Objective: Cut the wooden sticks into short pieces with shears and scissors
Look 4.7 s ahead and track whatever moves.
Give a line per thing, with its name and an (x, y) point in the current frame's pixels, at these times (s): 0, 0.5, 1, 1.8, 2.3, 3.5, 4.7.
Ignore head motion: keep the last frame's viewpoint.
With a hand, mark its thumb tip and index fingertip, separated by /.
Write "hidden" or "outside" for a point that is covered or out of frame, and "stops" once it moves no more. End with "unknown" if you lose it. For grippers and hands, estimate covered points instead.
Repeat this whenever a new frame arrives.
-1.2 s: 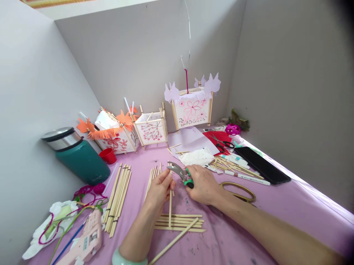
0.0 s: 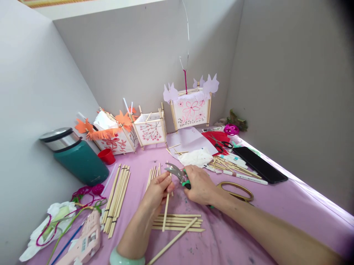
green-handled pruning shears: (184, 178) (187, 174) (191, 172) (192, 170) (191, 173) (189, 173) (188, 171)
wooden stick: (167, 202) (163, 195) (165, 174) (171, 189) (165, 186) (168, 188) (167, 187)
left hand: (175, 175)/(175, 174) (169, 174)/(172, 167) (159, 166)/(161, 168) (178, 183)/(182, 174) (170, 178)/(175, 168) (173, 178)/(175, 169) (173, 177)/(175, 168)
right hand: (185, 186)/(183, 176) (186, 183)/(185, 175) (186, 179)/(185, 171) (186, 177)/(187, 169) (190, 180)/(190, 173) stops

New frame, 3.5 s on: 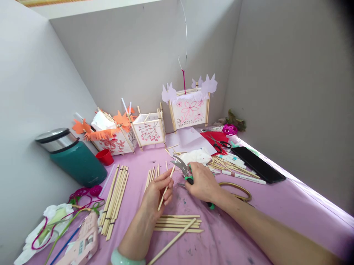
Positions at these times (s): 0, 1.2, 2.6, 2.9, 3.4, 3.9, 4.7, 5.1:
wooden stick: hidden hidden (125, 193) (130, 184) (160, 185) (163, 187) (166, 193) (167, 194)
left hand: (172, 179)/(174, 169) (172, 177)/(173, 169) (126, 188)/(128, 187) (133, 182)/(134, 178) (165, 174)/(168, 171) (168, 176)/(170, 171) (171, 176)/(172, 168) (173, 177)/(174, 169)
right hand: (186, 180)/(188, 172) (188, 179)/(189, 171) (191, 174)/(193, 169) (191, 175)/(192, 170) (190, 179)/(189, 170) (189, 180)/(187, 171) stops

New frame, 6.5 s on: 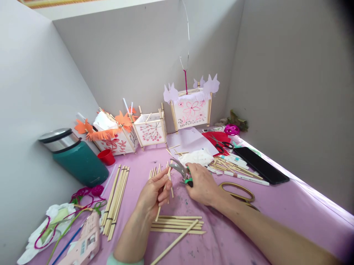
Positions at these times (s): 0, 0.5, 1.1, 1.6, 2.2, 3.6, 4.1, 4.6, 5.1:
wooden stick: (163, 194) (164, 194) (164, 195) (165, 195) (164, 193) (163, 182) (164, 183) (168, 186) (171, 191)
left hand: (170, 176)/(172, 168) (171, 176)/(172, 168) (172, 176)/(172, 169) (174, 174)/(172, 167) (172, 174)/(173, 167) (167, 177)/(164, 161) (170, 179)/(169, 166) (173, 175)/(173, 166) (178, 179)/(177, 170)

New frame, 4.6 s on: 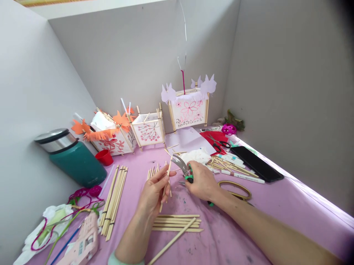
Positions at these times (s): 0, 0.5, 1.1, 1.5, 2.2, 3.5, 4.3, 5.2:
right hand: (187, 180)/(188, 172) (187, 180)/(188, 172) (188, 180)/(187, 171) (187, 180)/(187, 172) (187, 181)/(186, 172) (182, 199)/(186, 158) (190, 181)/(187, 163) (186, 180)/(186, 165)

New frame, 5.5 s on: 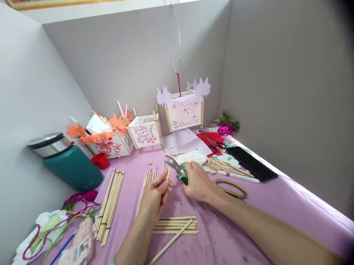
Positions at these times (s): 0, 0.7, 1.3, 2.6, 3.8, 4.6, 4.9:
left hand: (171, 179)/(170, 170) (170, 179)/(169, 169) (172, 179)/(170, 170) (169, 179)/(170, 170) (119, 191)/(119, 188) (159, 173)/(157, 174) (162, 174)/(162, 173)

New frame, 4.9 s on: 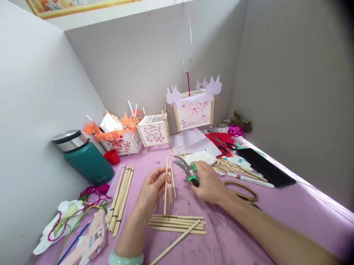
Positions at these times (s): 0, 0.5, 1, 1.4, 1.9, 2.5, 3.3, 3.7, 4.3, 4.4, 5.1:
green-handled pruning shears: (192, 174) (190, 176) (190, 176) (189, 177) (190, 176) (189, 177) (188, 177) (188, 176) (188, 176) (189, 177) (202, 168)
wooden stick: (166, 185) (169, 194) (171, 194) (168, 194) (166, 192) (168, 194) (168, 194) (167, 192) (166, 194) (166, 193) (168, 173)
left hand: (171, 173)/(170, 171) (175, 175)/(174, 166) (176, 175)/(175, 167) (175, 175)/(175, 168) (173, 175)/(174, 166) (175, 175)/(172, 167) (175, 175)/(172, 166) (174, 174)/(173, 166) (173, 175)/(174, 166) (173, 175)/(174, 166) (162, 169)/(167, 171)
right hand: (193, 181)/(191, 169) (191, 184)/(190, 172) (191, 185)/(191, 177) (191, 186)/(192, 179) (189, 183)/(191, 176) (190, 186)/(191, 179) (190, 186)/(190, 178) (189, 184)/(191, 178) (189, 186)/(190, 178) (189, 185)/(190, 178) (194, 174)/(195, 168)

